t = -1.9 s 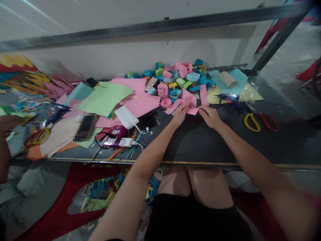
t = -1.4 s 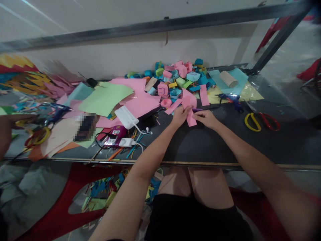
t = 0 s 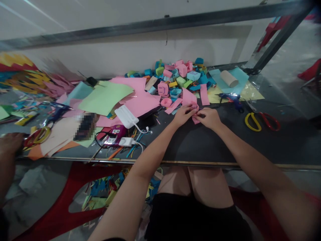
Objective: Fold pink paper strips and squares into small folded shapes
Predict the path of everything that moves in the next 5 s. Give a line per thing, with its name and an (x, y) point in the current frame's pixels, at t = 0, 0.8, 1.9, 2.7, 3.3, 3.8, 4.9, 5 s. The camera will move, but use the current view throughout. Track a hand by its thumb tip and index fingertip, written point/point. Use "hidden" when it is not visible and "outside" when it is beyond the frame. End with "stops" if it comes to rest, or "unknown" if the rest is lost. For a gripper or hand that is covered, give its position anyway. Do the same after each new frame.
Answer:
creased pink paper sheet: (196, 113) (197, 112) (197, 114) (196, 113) (196, 111) (196, 111) (193, 107) (192, 107)
left hand: (196, 110)/(196, 113) (196, 108)/(196, 113) (194, 111)/(194, 115) (192, 109)/(194, 109) (190, 108)/(191, 113) (191, 106)/(190, 115) (194, 105)/(192, 110) (193, 105)/(191, 111)
right hand: (192, 116)/(194, 118) (192, 112)/(195, 116) (193, 112)/(197, 117) (195, 110)/(197, 114) (198, 108)/(199, 113) (198, 108)/(199, 112) (199, 108)/(201, 108) (198, 109)/(199, 109)

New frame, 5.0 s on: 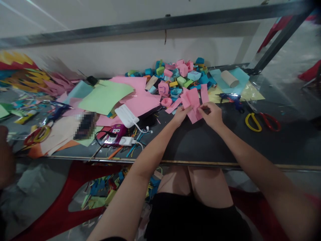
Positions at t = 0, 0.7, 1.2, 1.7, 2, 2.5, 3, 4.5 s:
right hand: (199, 109)/(200, 109) (202, 105)/(200, 107) (199, 108)/(200, 103) (205, 106)/(202, 104) (203, 107)/(204, 103) (198, 107)/(197, 108) (199, 110)/(196, 107) (200, 111)/(196, 107)

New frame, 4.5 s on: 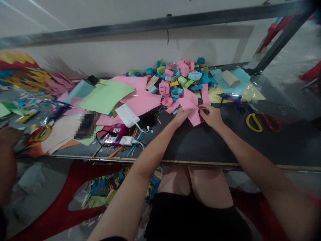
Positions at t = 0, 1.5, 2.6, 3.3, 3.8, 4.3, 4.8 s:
creased pink paper sheet: (192, 110) (194, 103) (194, 103) (194, 104) (191, 108) (192, 108) (193, 102)
right hand: (200, 111)/(197, 107) (196, 111)/(197, 108) (195, 112)/(196, 112) (202, 103)/(200, 108) (195, 114)/(195, 110) (196, 112)/(200, 114) (205, 102)/(206, 104)

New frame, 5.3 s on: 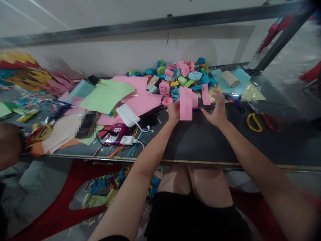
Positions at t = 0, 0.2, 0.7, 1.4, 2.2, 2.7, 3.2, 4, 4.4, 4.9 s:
creased pink paper sheet: (190, 107) (190, 109) (189, 111) (190, 110) (196, 119) stops
right hand: (201, 109)/(208, 90) (198, 115)/(194, 100) (196, 117)/(188, 107) (196, 117)/(191, 115) (203, 122)/(195, 123) (205, 127)/(202, 126) (201, 119)/(202, 121) (198, 119)/(202, 121) (197, 118)/(198, 117) (195, 117)/(197, 116)

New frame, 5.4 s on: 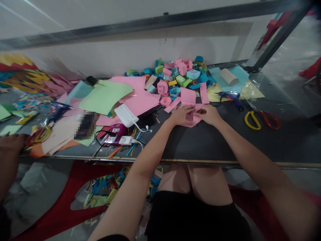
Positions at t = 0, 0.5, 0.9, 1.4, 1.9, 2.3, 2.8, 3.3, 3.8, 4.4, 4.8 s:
right hand: (193, 114)/(195, 114) (192, 119)/(193, 107) (196, 120)/(197, 103) (198, 114)/(201, 115) (196, 122)/(194, 112) (198, 121)/(198, 113) (204, 116)/(207, 115) (200, 116)/(201, 117) (198, 116)/(200, 117) (198, 116)/(198, 116) (196, 115)/(197, 116)

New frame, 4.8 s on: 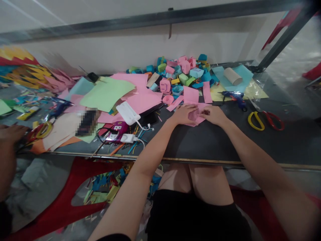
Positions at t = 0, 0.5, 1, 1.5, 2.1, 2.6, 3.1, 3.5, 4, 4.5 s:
left hand: (196, 125)/(198, 108) (197, 122)/(199, 109) (196, 125)/(198, 109) (196, 128)/(198, 108) (196, 122)/(198, 108) (196, 126)/(198, 108) (197, 127)/(198, 109) (197, 127)/(199, 109) (198, 123)/(197, 107) (192, 112)/(189, 98)
right hand: (198, 115)/(200, 115) (198, 114)/(200, 115) (198, 114)/(198, 114) (198, 114)/(198, 114) (197, 114)/(197, 114) (196, 116)/(198, 115) (195, 122)/(196, 112) (201, 117)/(204, 105) (203, 115)/(206, 105) (201, 119)/(200, 108)

